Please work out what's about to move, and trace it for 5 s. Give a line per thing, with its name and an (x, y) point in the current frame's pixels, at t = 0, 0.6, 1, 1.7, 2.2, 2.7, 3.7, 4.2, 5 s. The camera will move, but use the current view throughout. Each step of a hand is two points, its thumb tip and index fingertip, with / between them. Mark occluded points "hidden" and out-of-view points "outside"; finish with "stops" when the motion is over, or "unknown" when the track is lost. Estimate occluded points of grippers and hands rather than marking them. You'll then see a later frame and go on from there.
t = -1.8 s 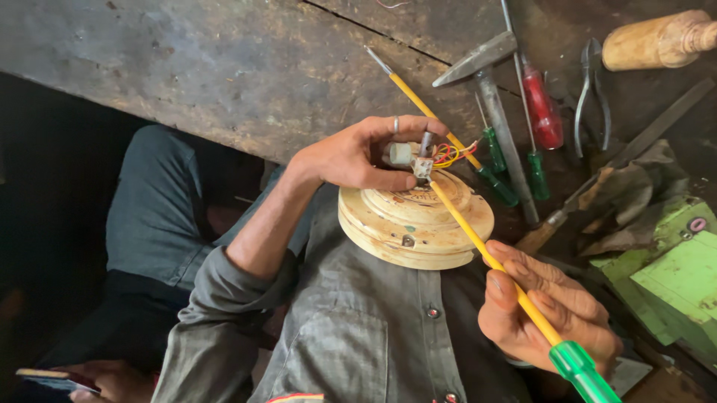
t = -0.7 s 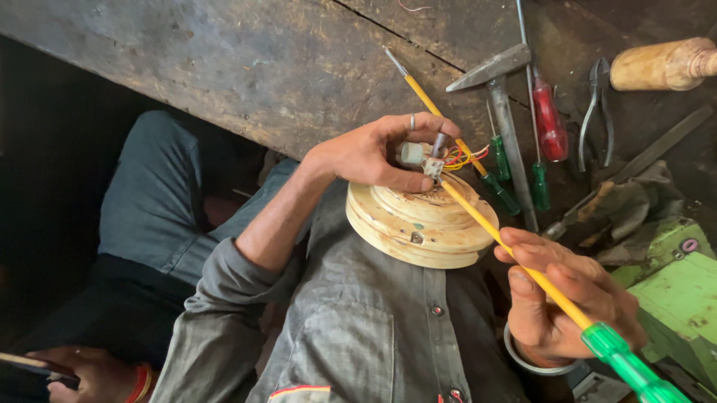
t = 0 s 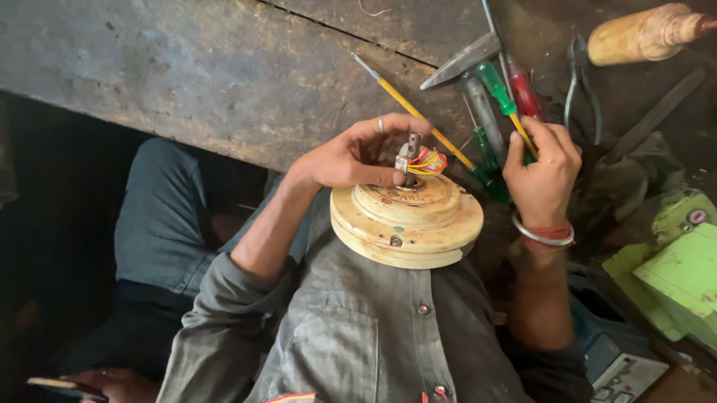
left hand: (400, 180)/(426, 131) (393, 181)/(415, 176) (397, 183)/(413, 170) (394, 178)/(395, 154) (394, 177)/(393, 153) (392, 178)/(393, 151) stops
right hand: (517, 133)/(524, 118) (446, 165)/(448, 155) (439, 198)/(429, 181) (429, 194)/(422, 175) (441, 180)/(429, 176) (432, 176)/(436, 174) (422, 179)/(427, 171) (425, 186)/(424, 172) (418, 179)/(419, 170)

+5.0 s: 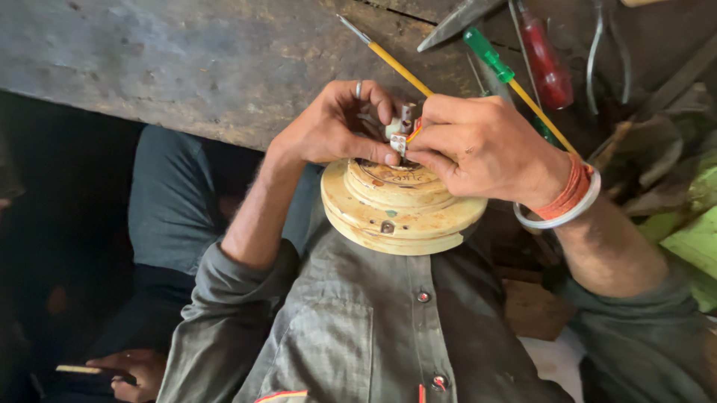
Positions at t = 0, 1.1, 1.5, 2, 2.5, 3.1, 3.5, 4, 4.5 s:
right hand: (414, 160)/(414, 150) (442, 169)/(440, 152) (438, 164)/(412, 152) (422, 170)/(412, 153) (426, 168)/(420, 155) (479, 63)/(477, 54) (443, 170)/(416, 164) (451, 143)/(449, 127) (432, 171)/(422, 154)

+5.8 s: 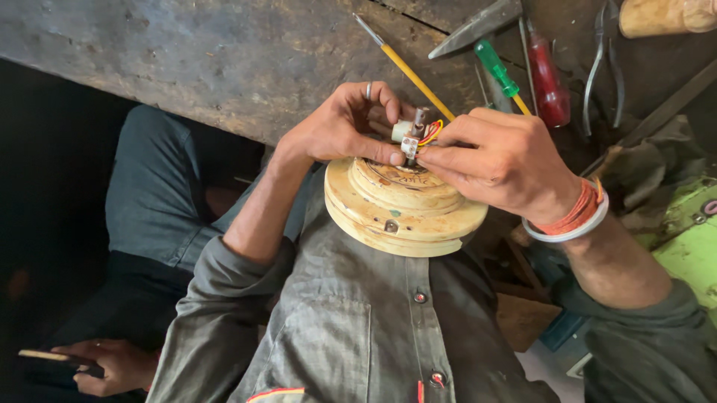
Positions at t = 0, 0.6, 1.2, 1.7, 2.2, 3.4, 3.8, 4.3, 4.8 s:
long screwdriver with yellow shaft and green handle: (523, 107) (523, 107) (523, 107) (523, 107) (523, 107) (502, 302) (476, 301) (521, 287) (492, 296)
left hand: (396, 158)/(392, 123) (395, 158)/(396, 124) (395, 160)/(393, 120) (409, 169)/(452, 113) (405, 171)/(439, 131) (409, 182)/(438, 144) stops
right hand: (432, 165)/(428, 155) (428, 162)/(428, 153) (429, 161)/(434, 149) (441, 155)/(450, 147) (497, 108)/(501, 103) (544, 358)/(552, 350) (513, 340)/(534, 351) (564, 334)/(580, 319) (544, 375)/(545, 333)

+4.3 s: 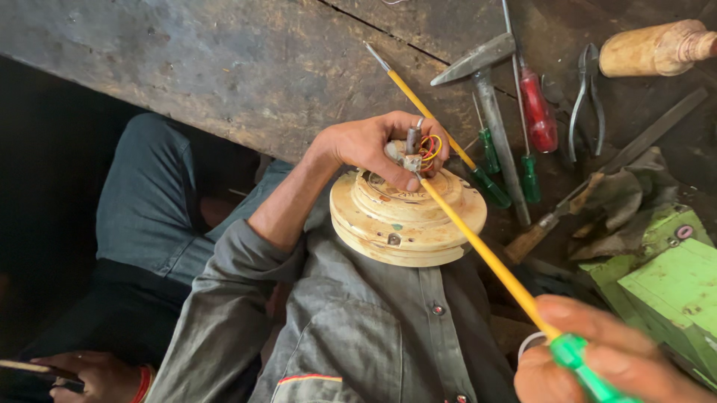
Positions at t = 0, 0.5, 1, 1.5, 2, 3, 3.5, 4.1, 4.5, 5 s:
long screwdriver with yellow shaft and green handle: (520, 293) (493, 303) (465, 306) (543, 289) (544, 287) (544, 289) (545, 286) (560, 268) (541, 272) (557, 255)
right hand: (557, 343)/(572, 328) (538, 383)/(539, 342) (514, 386)/(503, 351) (596, 381)/(648, 348) (606, 391)/(645, 363) (633, 381)/(642, 351) (638, 391)/(640, 370) (657, 348)/(652, 305) (613, 338)/(621, 319) (705, 343)/(695, 294)

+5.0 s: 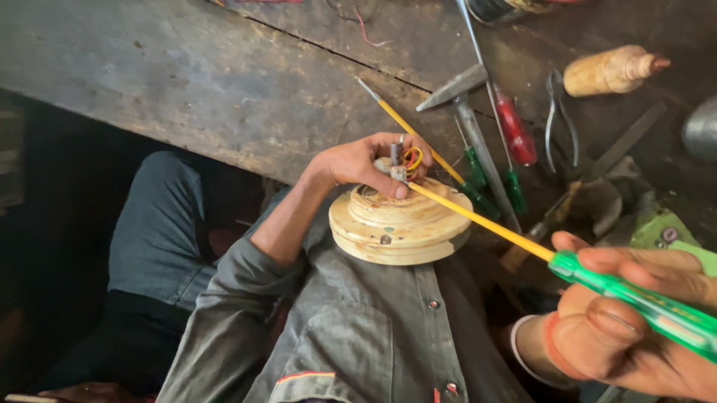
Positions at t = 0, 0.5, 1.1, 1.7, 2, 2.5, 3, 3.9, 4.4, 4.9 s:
long screwdriver with yellow shaft and green handle: (536, 249) (660, 202) (512, 147) (507, 127) stops
round cream ceiling fan motor: (400, 218) (403, 218) (403, 225) (375, 151) (356, 134) (320, 127) (297, 127) (348, 111) stops
fan downrod with two cream canopies: hidden hidden hidden outside outside outside outside hidden hidden (433, 150)
left hand: (403, 200)/(428, 166) (372, 125)/(375, 87) (407, 162)/(405, 164) (371, 156)/(370, 137) (364, 146)/(357, 125) (357, 143)/(346, 118) (346, 150)/(339, 123) outside (229, 44)/(208, 9) (292, 118)/(333, 108)
right hand: (653, 302)/(642, 263) outside/(706, 268) (516, 196)/(530, 202) (416, 175)/(438, 133) (392, 164)/(418, 126) outside outside outside (428, 20)/outside (300, 199)/(288, 169)

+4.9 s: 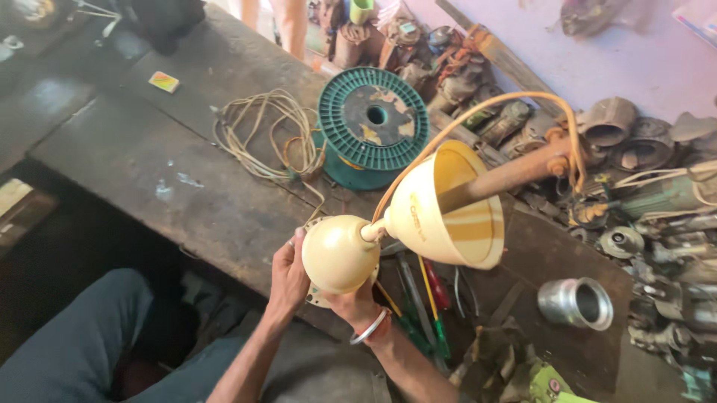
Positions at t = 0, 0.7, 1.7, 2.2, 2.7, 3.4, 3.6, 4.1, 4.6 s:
fan downrod with two cream canopies: (392, 224) (319, 188) (256, 165) (271, 175) (263, 167) stops
left hand: (299, 236)/(324, 237) (281, 221)/(284, 230) (316, 242)/(323, 209) (334, 240)/(331, 221) (321, 234)/(320, 207) (324, 229)/(326, 208) (326, 230)/(322, 210) (340, 232)/(322, 216) (341, 227)/(324, 220)
right hand: (305, 273)/(306, 249) (457, 220)/(476, 194) (336, 253)/(342, 241) (347, 263)/(346, 256) (342, 267)/(375, 244) (344, 265)/(368, 246) (338, 264)/(360, 245) (339, 261)/(362, 253) (342, 263)/(367, 254)

